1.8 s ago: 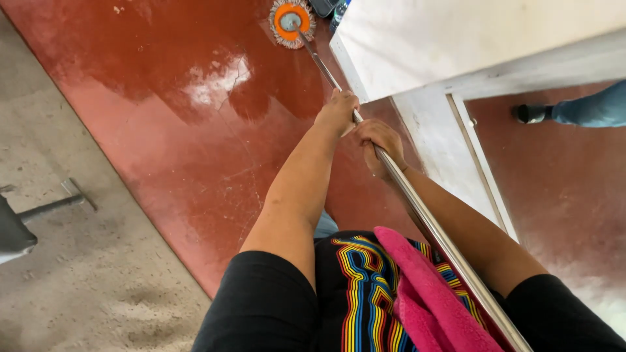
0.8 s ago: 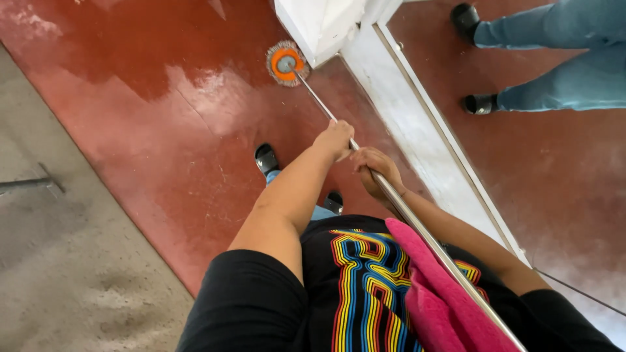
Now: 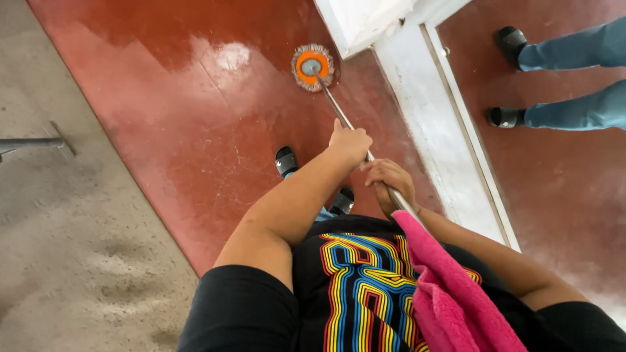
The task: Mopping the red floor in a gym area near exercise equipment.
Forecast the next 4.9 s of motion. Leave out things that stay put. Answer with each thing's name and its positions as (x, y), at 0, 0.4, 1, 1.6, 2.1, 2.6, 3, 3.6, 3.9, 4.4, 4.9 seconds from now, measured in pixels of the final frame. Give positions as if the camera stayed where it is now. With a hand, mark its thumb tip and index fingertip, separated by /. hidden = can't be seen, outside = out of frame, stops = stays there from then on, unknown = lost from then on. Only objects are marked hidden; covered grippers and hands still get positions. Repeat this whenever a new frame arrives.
orange round-head mop with metal handle: (312, 67) outside outside (283, 157) (257, 151) (191, 79) (163, 40) (213, 116) (212, 129) (113, 66) (34, 13)
left hand: (359, 150)/(362, 148) (314, 88)/(311, 71) (303, 93)/(306, 85) (343, 215)/(339, 203) (327, 203)/(322, 200) (277, 140)/(273, 138) (255, 117)/(251, 111) (305, 172)/(304, 164) (305, 168)/(301, 162) (232, 115)/(230, 112) (177, 79)/(174, 73)
right hand: (374, 176)/(366, 186) (301, 78)/(297, 87) (300, 94)/(294, 106) (354, 261)/(348, 268) (331, 250)/(327, 259) (267, 173)/(261, 185) (248, 134)/(243, 145) (309, 203)/(306, 214) (309, 204)/(306, 213) (224, 137)/(222, 145) (145, 84)/(144, 93)

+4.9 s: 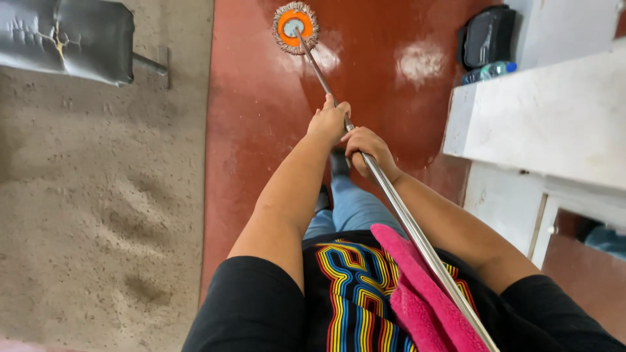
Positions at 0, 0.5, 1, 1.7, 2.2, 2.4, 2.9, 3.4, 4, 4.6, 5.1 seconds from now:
orange round-head mop with metal handle: (294, 27) outside outside (207, 109) (187, 54) (189, 12) outside outside (140, 124) (140, 211) (144, 154)
left hand: (346, 125)/(346, 118) (322, 55)/(323, 47) (305, 57)/(313, 48) (275, 186)/(275, 177) (250, 152)/(254, 143) (246, 124)/(250, 115) (219, 87)/(223, 83) (202, 82)/(205, 73) (171, 207)/(177, 200) (170, 260)/(175, 257) (171, 223)/(179, 219)
right hand: (353, 148)/(349, 155) (326, 55)/(323, 63) (315, 65)/(310, 72) (254, 224)/(243, 229) (227, 173)/(219, 181) (224, 136)/(216, 142) (183, 93)/(174, 95) (125, 70)/(123, 78) (121, 245)/(111, 249) (103, 330)/(99, 331) (112, 276)/(104, 280)

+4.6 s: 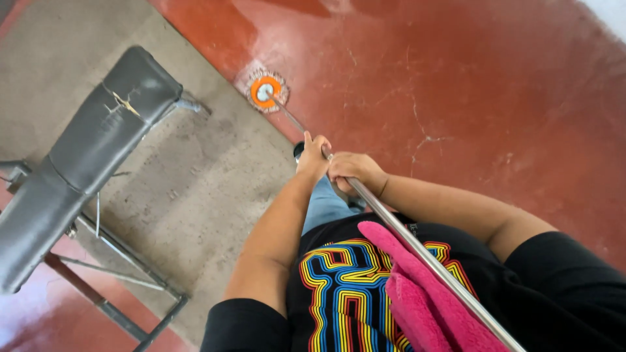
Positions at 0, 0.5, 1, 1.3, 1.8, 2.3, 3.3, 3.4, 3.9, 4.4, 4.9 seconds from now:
orange round-head mop with metal handle: (266, 92) (227, 42) outside (220, 22) (332, 102) (318, 75) outside outside (355, 76) (384, 94) (346, 14)
left hand: (327, 155)/(328, 150) (298, 122)/(300, 113) (271, 81)/(269, 72) (302, 101)/(299, 93) (394, 155)/(394, 149) (379, 135)/(383, 130) (314, 40)/(312, 30) (326, 52)/(326, 43) (423, 131)/(423, 121) (437, 150)/(436, 142) (415, 89)/(411, 80)
right hand: (335, 173)/(333, 181) (296, 118)/(294, 127) (254, 59)/(251, 67) (301, 101)/(295, 103) (423, 186)/(420, 191) (404, 156)/(402, 160) (319, 25)/(312, 26) (331, 36)/(327, 43) (460, 148)/(459, 153) (495, 172)/(492, 179) (449, 85)/(446, 90)

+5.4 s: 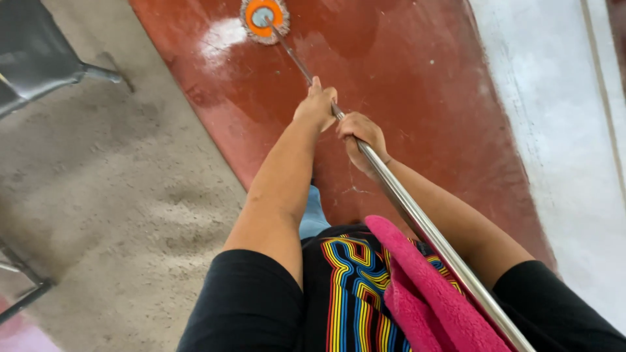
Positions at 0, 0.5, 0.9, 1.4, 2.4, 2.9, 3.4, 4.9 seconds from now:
orange round-head mop with metal handle: (263, 18) (341, 111) (388, 158) (379, 106) (501, 129) (503, 90) outside (565, 92)
left hand: (329, 113)/(332, 105) (383, 174)/(387, 172) (416, 200)/(417, 200) (415, 159)/(417, 159) (511, 179)/(512, 174) (509, 149)/(513, 145) (502, 82)/(505, 80) (538, 168)/(540, 160)
right hand: (344, 132)/(340, 138) (413, 215)/(409, 221) (457, 252)/(455, 260) (462, 203)/(455, 206) (591, 221)/(588, 228) (596, 186)/(587, 189) (586, 89)/(576, 98) outside/(622, 203)

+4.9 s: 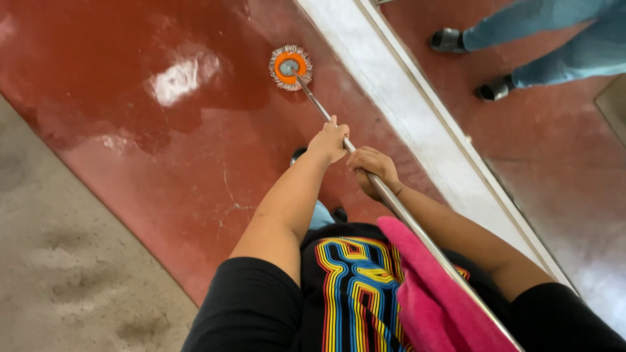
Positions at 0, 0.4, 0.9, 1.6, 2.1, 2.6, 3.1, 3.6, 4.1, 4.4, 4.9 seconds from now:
orange round-head mop with metal handle: (290, 67) outside outside (379, 112) (384, 106) (356, 67) (344, 35) outside outside outside outside
left hand: (343, 149)/(344, 141) (322, 83)/(321, 79) (327, 78)/(328, 74) (409, 188)/(410, 173) (416, 181)/(418, 170) (386, 151)/(389, 138) (373, 126)/(378, 117) (352, 85)/(357, 79) (340, 91)/(347, 84) (350, 81)/(353, 79) (342, 56)/(349, 48)
right hand: (356, 164)/(350, 170) (325, 80)/(322, 86) (336, 80)/(332, 83) (452, 221)/(446, 225) (450, 201)/(445, 209) (426, 169)/(421, 176) (407, 131)/(402, 142) (379, 84)/(376, 95) (359, 114)/(358, 117) (372, 97)/(368, 104) (372, 60)/(369, 60)

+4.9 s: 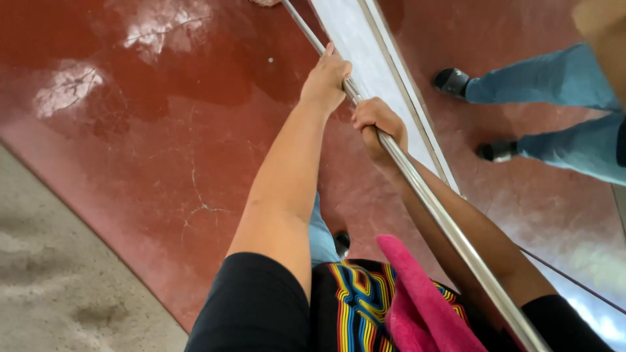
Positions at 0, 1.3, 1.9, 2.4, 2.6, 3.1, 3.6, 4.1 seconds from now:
orange round-head mop with metal handle: (268, 2) (369, 270) (293, 179) (308, 277) (319, 335) (317, 347) (272, 259) (254, 210)
left hand: (335, 87)/(344, 82) (386, 313)/(388, 312) (338, 225)/(341, 219) (347, 305)/(347, 300) (359, 341)/(354, 334) outside (333, 289)/(330, 284) (331, 255)/(329, 251)
right hand: (364, 131)/(359, 135) outside (336, 325)/(332, 321) outside outside outside outside (324, 323)/(318, 326)

